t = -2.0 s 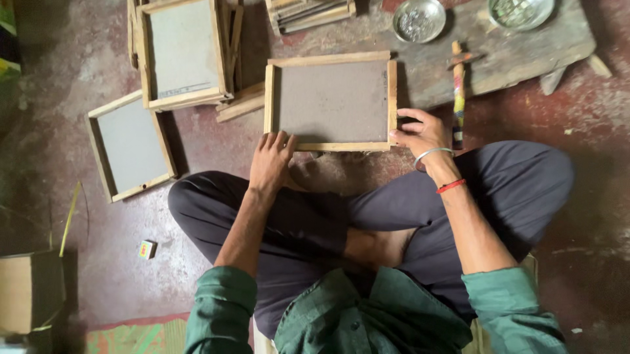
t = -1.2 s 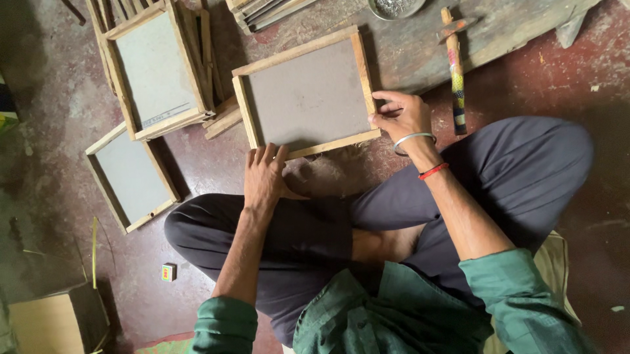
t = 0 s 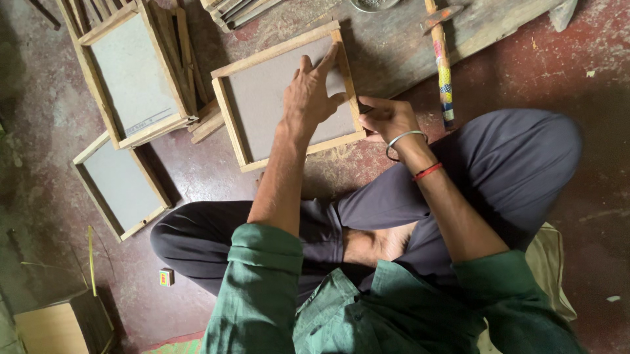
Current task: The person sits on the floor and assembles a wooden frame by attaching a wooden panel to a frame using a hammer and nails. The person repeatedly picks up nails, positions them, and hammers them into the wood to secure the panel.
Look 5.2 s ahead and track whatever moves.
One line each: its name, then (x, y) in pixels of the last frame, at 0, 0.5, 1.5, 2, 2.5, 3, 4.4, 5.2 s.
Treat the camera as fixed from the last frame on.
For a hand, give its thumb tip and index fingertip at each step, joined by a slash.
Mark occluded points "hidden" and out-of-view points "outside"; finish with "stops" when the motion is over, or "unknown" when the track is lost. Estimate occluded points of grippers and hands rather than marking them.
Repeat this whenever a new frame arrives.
wooden frame with grey and wood-grain panel: (288, 96) (287, 97) (288, 94) (288, 96) (285, 98) (278, 101) (259, 85) (263, 85)
short wooden strip: (348, 79) (348, 79) (349, 77) (348, 78) (347, 78) (340, 76) (314, 61) (336, 61)
left hand: (346, 104)/(335, 45) (347, 104)/(336, 46) (346, 104)/(336, 47) (346, 104)/(339, 48) (345, 103)/(333, 49) (336, 142)/(343, 114) (279, 42)/(264, 17) (329, 94)/(318, 36)
right hand: (361, 118)/(361, 100) (359, 118)/(360, 98) (360, 118)/(361, 98) (359, 120)/(361, 98) (359, 121)/(357, 96) (358, 119)/(357, 94) (331, 115)/(352, 125) (334, 110)/(336, 114)

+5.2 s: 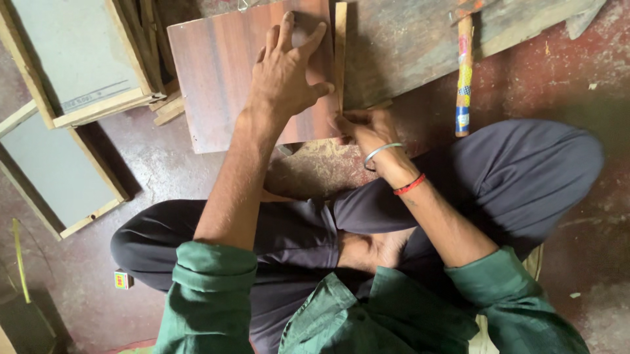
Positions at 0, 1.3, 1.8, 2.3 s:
wooden frame with grey and wood-grain panel: (253, 77) (270, 74) (277, 72) (279, 72)
right hand: (335, 115)/(334, 118) (345, 111)/(349, 72) stops

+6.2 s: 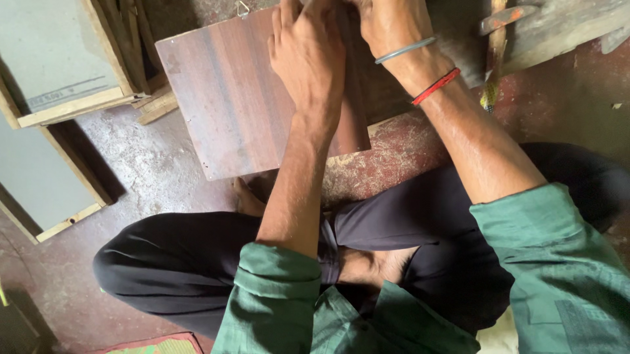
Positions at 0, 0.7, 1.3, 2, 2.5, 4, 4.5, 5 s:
wooden frame with grey and wood-grain panel: (261, 90) (263, 94) (269, 90) (273, 92) (274, 93) (270, 100) (259, 103) (258, 99)
hammer with colourful handle: (495, 57) (495, 57) (495, 57) (495, 57) (495, 57) (495, 57) (483, 63) (422, 24)
left hand: (322, 16)/(318, 7) (327, 5)/(323, 1) outside (341, 3)/(331, 1) (339, 4)/(328, 5) (346, 9)/(336, 6) (336, 21)/(330, 17) (334, 14)/(326, 12)
right hand: (360, 1)/(362, 6) (352, 4)/outside (349, 3)/(351, 1) (349, 1)/(351, 0) (366, 27)/(361, 1) (362, 32)/outside (470, 58)/(491, 33) (412, 6)/outside

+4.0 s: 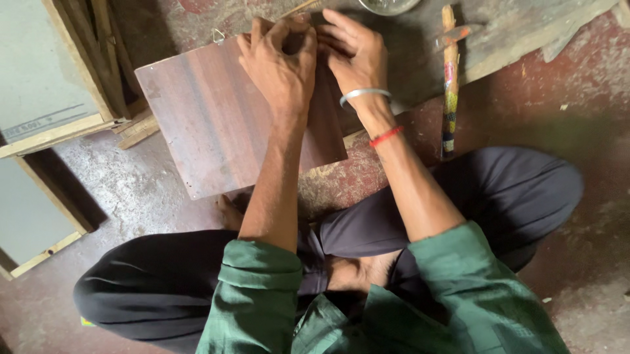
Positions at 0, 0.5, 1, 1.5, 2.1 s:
hammer with colourful handle: (451, 81) (432, 76) (373, 41) (326, 31) (329, 30)
left hand: (309, 29)/(299, 26) (300, 39)/(295, 35) (298, 32)/(290, 31) stops
right hand: (324, 49)/(323, 5) (421, 72)/(436, 50) (363, 26)/outside (315, 31)/(304, 3) (322, 26)/(315, 15)

